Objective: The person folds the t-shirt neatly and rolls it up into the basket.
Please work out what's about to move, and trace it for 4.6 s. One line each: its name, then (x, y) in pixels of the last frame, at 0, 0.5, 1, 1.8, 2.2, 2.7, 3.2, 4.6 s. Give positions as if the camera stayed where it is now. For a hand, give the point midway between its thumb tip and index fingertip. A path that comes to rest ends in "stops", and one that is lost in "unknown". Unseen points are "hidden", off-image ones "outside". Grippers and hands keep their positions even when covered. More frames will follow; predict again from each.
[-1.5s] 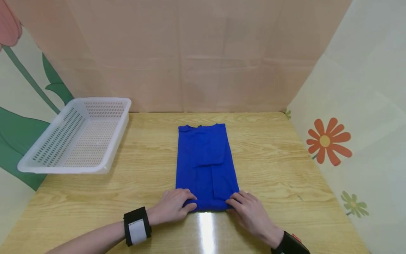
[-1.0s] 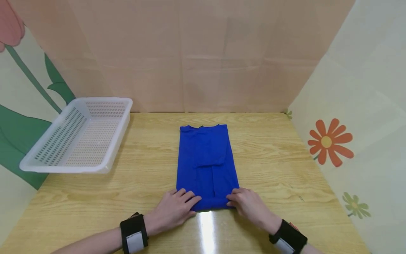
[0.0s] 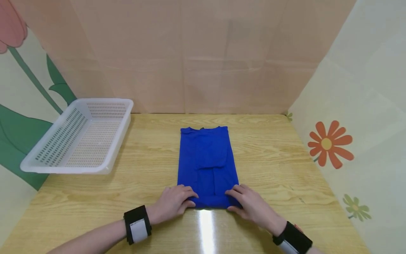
blue t-shirt: (207, 167) (207, 166) (207, 166) (207, 165) (207, 164) (207, 162) (207, 162) (207, 159)
left hand: (207, 201) (206, 197) (207, 199) (205, 193) (205, 189) (204, 187) (208, 190) (203, 181)
right hand: (237, 201) (238, 202) (237, 196) (236, 197) (236, 193) (236, 192) (235, 188) (234, 185)

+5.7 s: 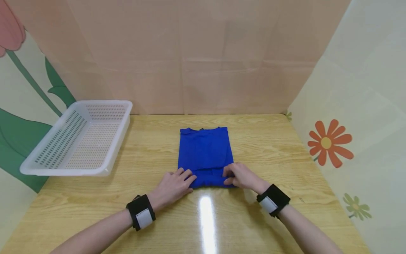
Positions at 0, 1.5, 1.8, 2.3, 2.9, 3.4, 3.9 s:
left hand: (205, 184) (206, 175) (205, 174) (204, 171) (207, 173) (207, 170) (206, 167)
right hand: (235, 181) (233, 178) (231, 177) (231, 174) (230, 169) stops

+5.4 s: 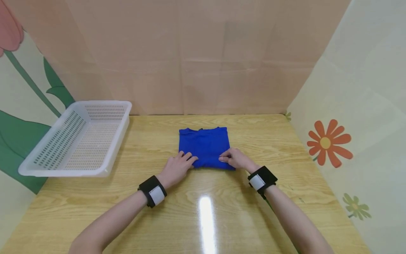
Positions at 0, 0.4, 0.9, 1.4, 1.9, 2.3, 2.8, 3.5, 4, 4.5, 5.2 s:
blue t-shirt: (205, 149) (205, 148) (204, 147) (205, 147) (206, 146) (205, 145) (204, 144) (205, 143) (205, 142) stops
left hand: (206, 162) (204, 160) (205, 156) (208, 156) (208, 155) (204, 154) (207, 148) (207, 147) (207, 148) (205, 144) (206, 141)
right hand: (230, 159) (229, 159) (227, 161) (228, 158) (228, 154) (228, 153) (226, 152) (229, 150) (226, 146) (226, 145) (225, 143)

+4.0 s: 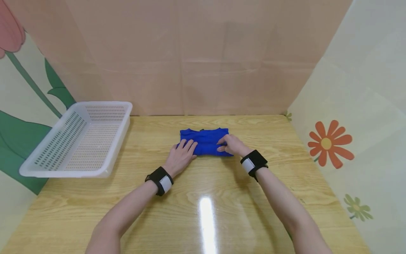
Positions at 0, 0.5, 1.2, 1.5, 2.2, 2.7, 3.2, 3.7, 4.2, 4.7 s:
left hand: (207, 149) (206, 145) (207, 142) (208, 143) (206, 141) (206, 138) stops
right hand: (227, 147) (227, 145) (225, 144) (226, 143) (226, 139) (225, 138) (225, 136) stops

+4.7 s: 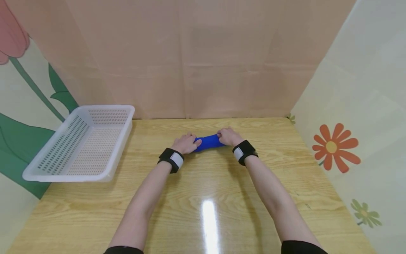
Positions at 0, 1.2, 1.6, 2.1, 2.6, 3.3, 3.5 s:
blue t-shirt: (209, 143) (206, 147) (207, 151) (203, 151) (191, 146) (162, 131) (148, 125)
left hand: (209, 139) (210, 149) (210, 153) (212, 154) (201, 142) (174, 121) (161, 115)
right hand: (229, 137) (234, 130) (236, 130) (225, 131) (210, 125) (189, 114) (188, 116)

